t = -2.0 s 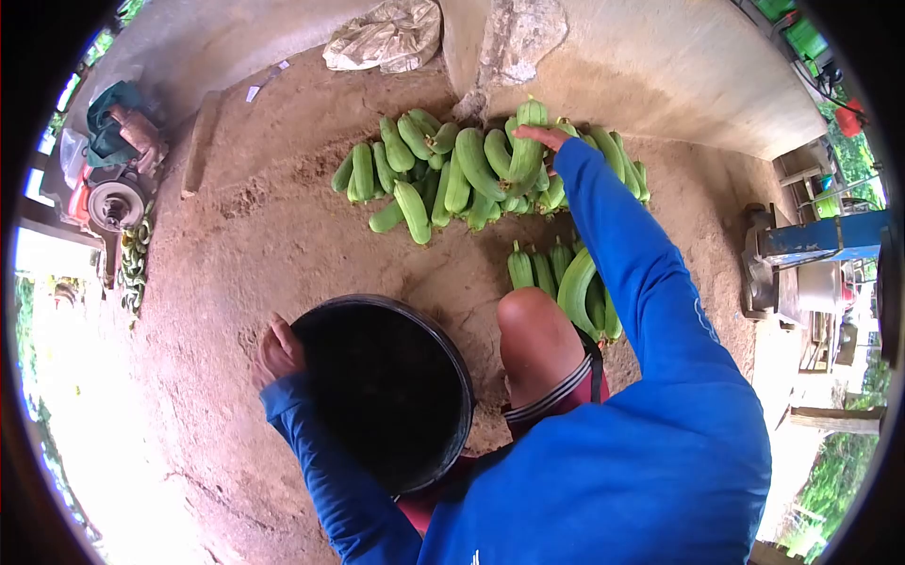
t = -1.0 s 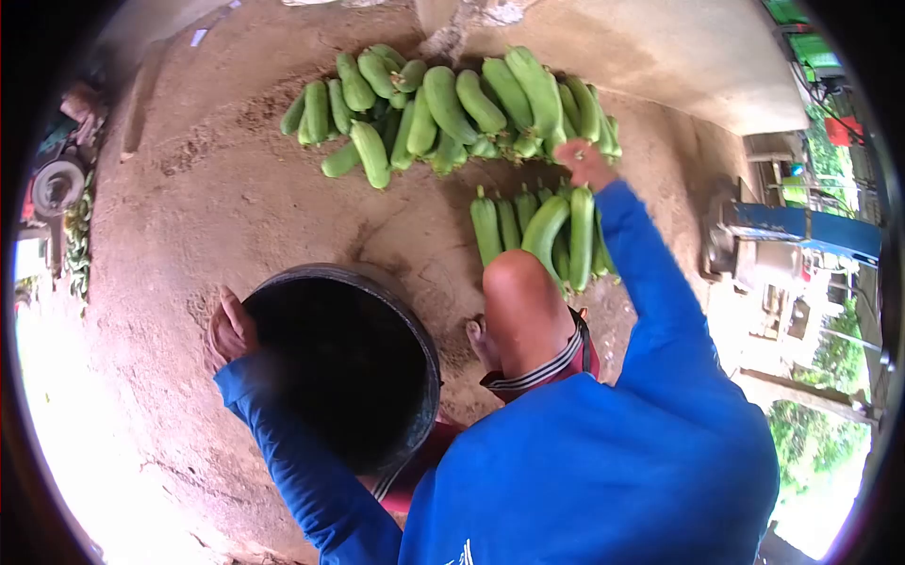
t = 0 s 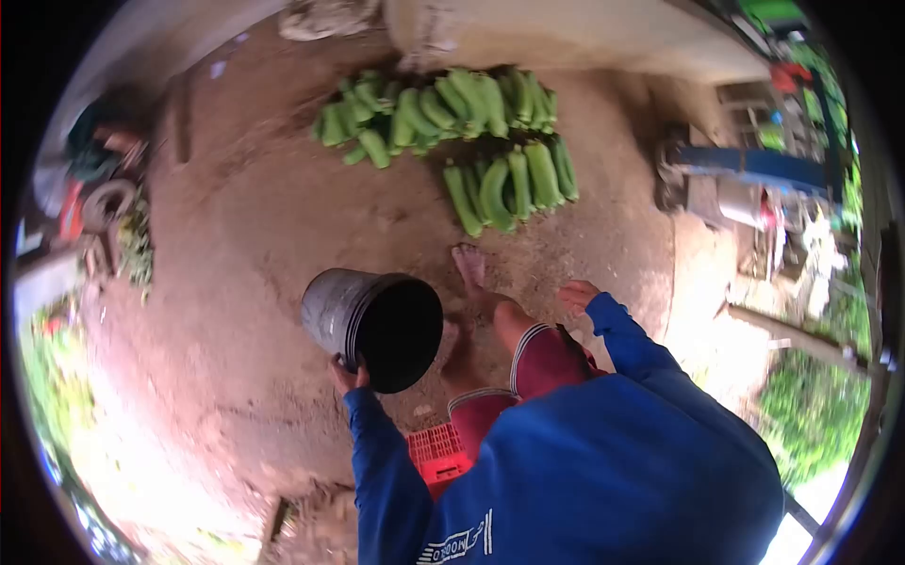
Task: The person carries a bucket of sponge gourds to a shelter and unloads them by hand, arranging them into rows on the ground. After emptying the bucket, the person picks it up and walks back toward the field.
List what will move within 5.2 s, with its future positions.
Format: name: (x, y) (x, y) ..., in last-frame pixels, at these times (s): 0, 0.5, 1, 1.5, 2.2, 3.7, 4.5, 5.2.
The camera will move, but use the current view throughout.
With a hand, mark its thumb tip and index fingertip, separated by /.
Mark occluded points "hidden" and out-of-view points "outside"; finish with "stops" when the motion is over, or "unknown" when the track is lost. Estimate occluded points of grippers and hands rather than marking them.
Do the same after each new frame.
black plastic bucket with rope handle: (376, 328) (311, 460) (274, 509) (230, 520) (138, 532) (136, 535) (138, 537) (130, 528)
left hand: (357, 353)/(337, 352) (335, 509)/(336, 507) (321, 555)/(318, 547) outside/(281, 561) (194, 537)/(193, 532) (157, 528)/(161, 525) (155, 527)/(158, 527) (142, 515)/(147, 514)
right hand: (559, 290)/(558, 293) (447, 289)/(460, 290) (281, 293)/(295, 290) (169, 437)/(195, 423) unknown

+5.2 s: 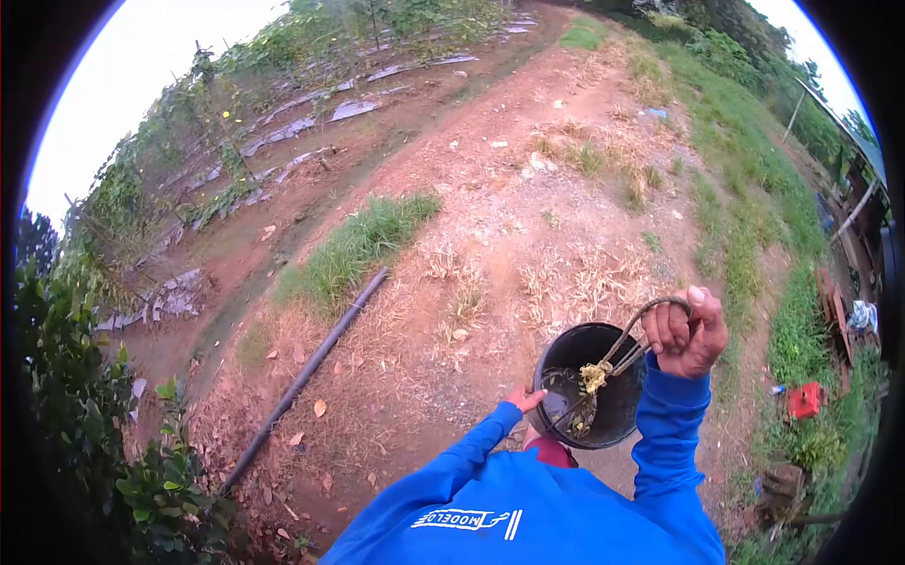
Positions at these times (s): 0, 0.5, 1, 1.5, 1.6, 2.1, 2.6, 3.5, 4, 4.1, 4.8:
black plastic bucket with rope handle: (591, 384) (524, 190) (465, 95) (484, 62) (488, 63) (502, 42) (508, 35) (527, 15) (532, 15) (535, 13) (555, 18)
left hand: (544, 393)/(527, 385) (541, 169)/(540, 158) (500, 77)/(498, 81) (504, 39)/(505, 44) (504, 37)/(505, 42) (520, 21)/(522, 24) (535, 18)/(540, 21) outside outside outside (533, 23)/(534, 25)
right hand: (700, 287)/(695, 330) (547, 127)/(564, 143) (513, 74)/(519, 77) (508, 50)/(511, 50) (512, 51)/(516, 54) (538, 23)/(534, 28) (517, 9)/(517, 12) (538, 30)/(540, 36) (551, 30)/(551, 31) (551, 26)/(551, 28) (562, 15)/(563, 16)

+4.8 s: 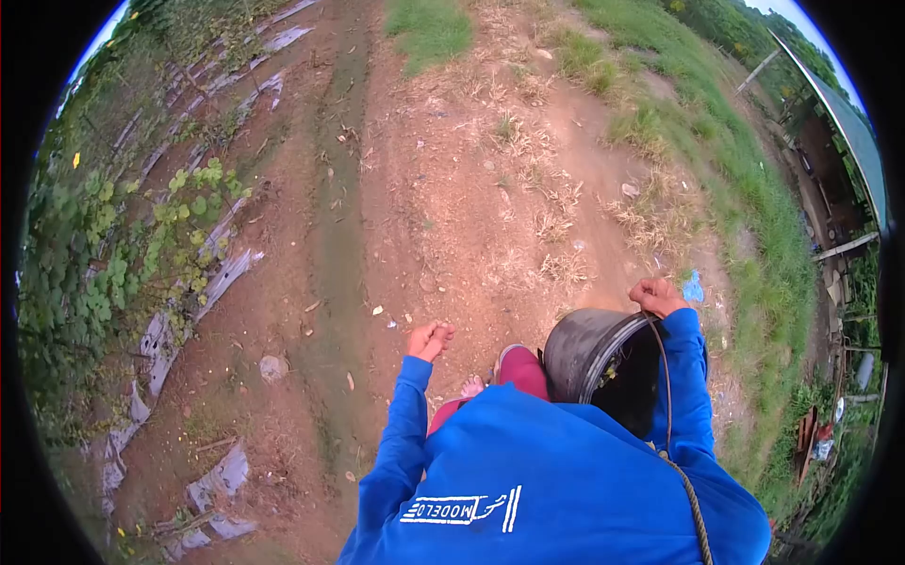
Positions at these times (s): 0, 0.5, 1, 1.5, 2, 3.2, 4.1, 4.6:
black plastic bucket with rope handle: (608, 367) (565, 151) (516, 51) (499, 19) outside outside outside outside
left hand: (441, 323)/(448, 330) (381, 250)/(387, 254) (383, 192)/(388, 198) (368, 61)/(371, 65) (380, 56)/(385, 61) (381, 5)/(383, 9) outside outside
right hand: (631, 293)/(639, 303) (551, 106)/(555, 114) (530, 26)/(537, 32) (520, 2)/(519, 7) outside outside outside outside

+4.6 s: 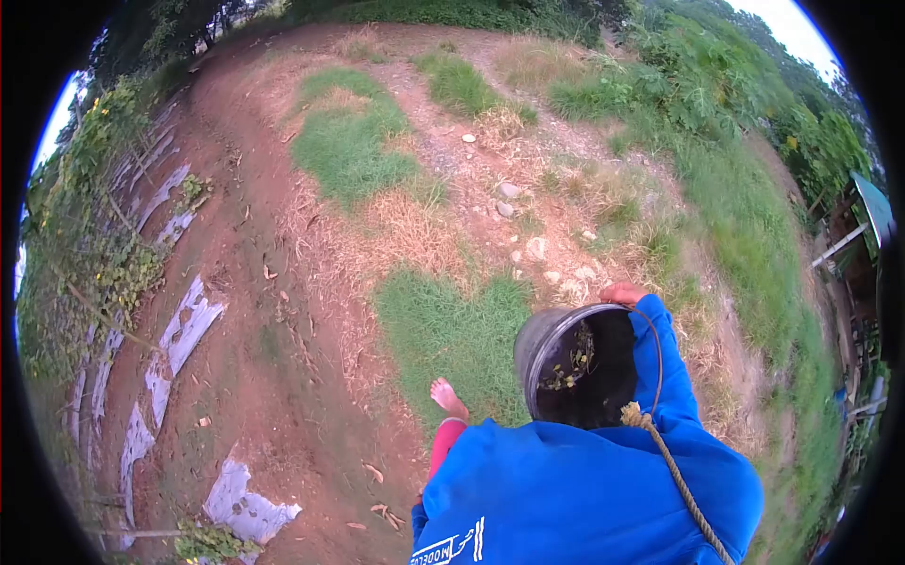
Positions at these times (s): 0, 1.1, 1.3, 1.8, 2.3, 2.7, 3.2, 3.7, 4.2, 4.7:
black plastic bucket with rope handle: (580, 364) (400, 136) (384, 114) (338, 79) (326, 66) (322, 56) (303, 48) (297, 47) (287, 41) (280, 39)
left hand: (419, 483)/(426, 484) (323, 277)/(329, 279) (306, 242)/(309, 241) (248, 53)/(250, 55) (251, 22)/(258, 18) (243, 33)/(249, 28) (244, 25)/(249, 22) (246, 19)/(254, 15) (241, 21)/(247, 20) (250, 18)/(252, 18)
right hand: (604, 292)/(604, 301) (410, 100)/(413, 105) (394, 83)/(394, 84) (347, 59)/(347, 59) (335, 49)/(337, 50) (329, 39)/(331, 40) (311, 36)/(311, 35) (304, 34)/(305, 35) (295, 29)/(296, 30) (288, 29)/(289, 30)

